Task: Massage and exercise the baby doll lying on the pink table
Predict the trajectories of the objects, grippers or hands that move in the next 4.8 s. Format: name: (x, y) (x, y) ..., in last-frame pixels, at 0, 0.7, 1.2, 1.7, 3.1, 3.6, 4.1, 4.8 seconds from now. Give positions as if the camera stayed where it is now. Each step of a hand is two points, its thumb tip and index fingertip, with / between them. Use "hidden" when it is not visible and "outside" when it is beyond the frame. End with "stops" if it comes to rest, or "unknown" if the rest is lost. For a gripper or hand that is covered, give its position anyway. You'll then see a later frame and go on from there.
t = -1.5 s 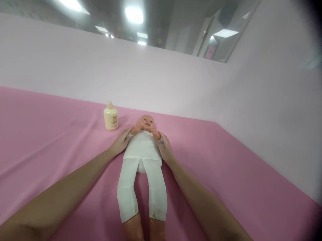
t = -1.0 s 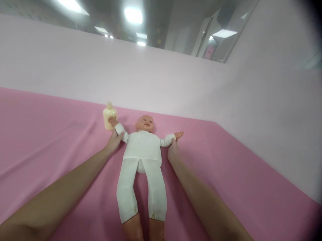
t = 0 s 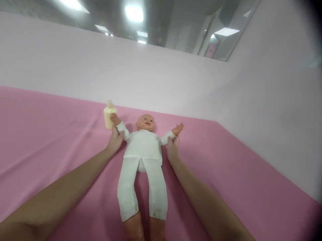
left hand: (124, 131)/(120, 122) (131, 136)/(137, 129) (119, 128)/(115, 120) (124, 130)/(117, 119) (131, 136)/(138, 128) (124, 131)/(119, 122) (128, 132)/(117, 120) (122, 131)/(119, 125)

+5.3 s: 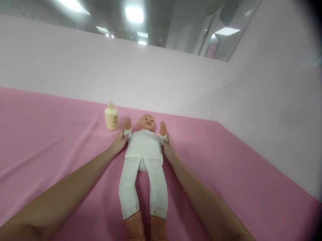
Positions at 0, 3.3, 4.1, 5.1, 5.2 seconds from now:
right hand: (164, 139)/(165, 130) (166, 138)/(169, 130) (169, 137)/(174, 129) (172, 137)/(176, 129) (169, 137)/(171, 130)

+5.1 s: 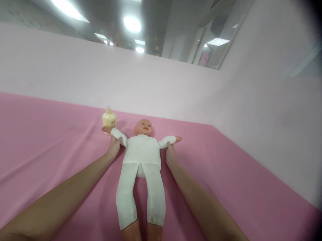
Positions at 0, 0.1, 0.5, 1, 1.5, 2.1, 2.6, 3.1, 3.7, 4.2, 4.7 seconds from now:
left hand: (122, 137)/(119, 130) (124, 138)/(121, 129) (127, 144)/(134, 135) (127, 140)/(127, 132) (126, 140)/(126, 135) (126, 143)/(126, 131) (125, 143)/(127, 137) (127, 138)/(124, 133) (126, 140)/(127, 132) (127, 140)/(127, 134) (127, 140)/(125, 131)
right hand: (169, 141)/(173, 134) (166, 141)/(168, 134) (160, 146)/(157, 140) (160, 144)/(159, 137) (160, 144)/(158, 146) (160, 144)/(161, 137) (159, 144)/(161, 143) (161, 144)/(163, 140) (163, 143)/(161, 143) (162, 146)/(160, 139) (160, 145)/(162, 138)

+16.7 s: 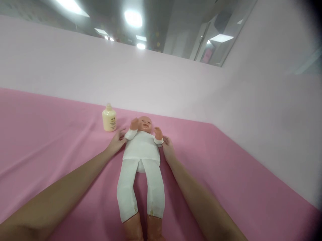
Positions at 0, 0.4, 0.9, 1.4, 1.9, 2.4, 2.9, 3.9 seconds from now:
left hand: (128, 138)/(126, 128) (128, 138)/(128, 131) (128, 139)/(125, 129) (128, 136)/(126, 129) (128, 136)/(127, 131) (127, 139)/(126, 135) (128, 137)/(128, 131) (127, 137)/(126, 129)
right hand: (161, 142)/(162, 136) (161, 141)/(161, 134) (161, 143)/(163, 139) (162, 139)/(166, 131) (161, 140)/(158, 143) (162, 143)/(163, 143) (160, 141)/(161, 135) (161, 141)/(163, 135)

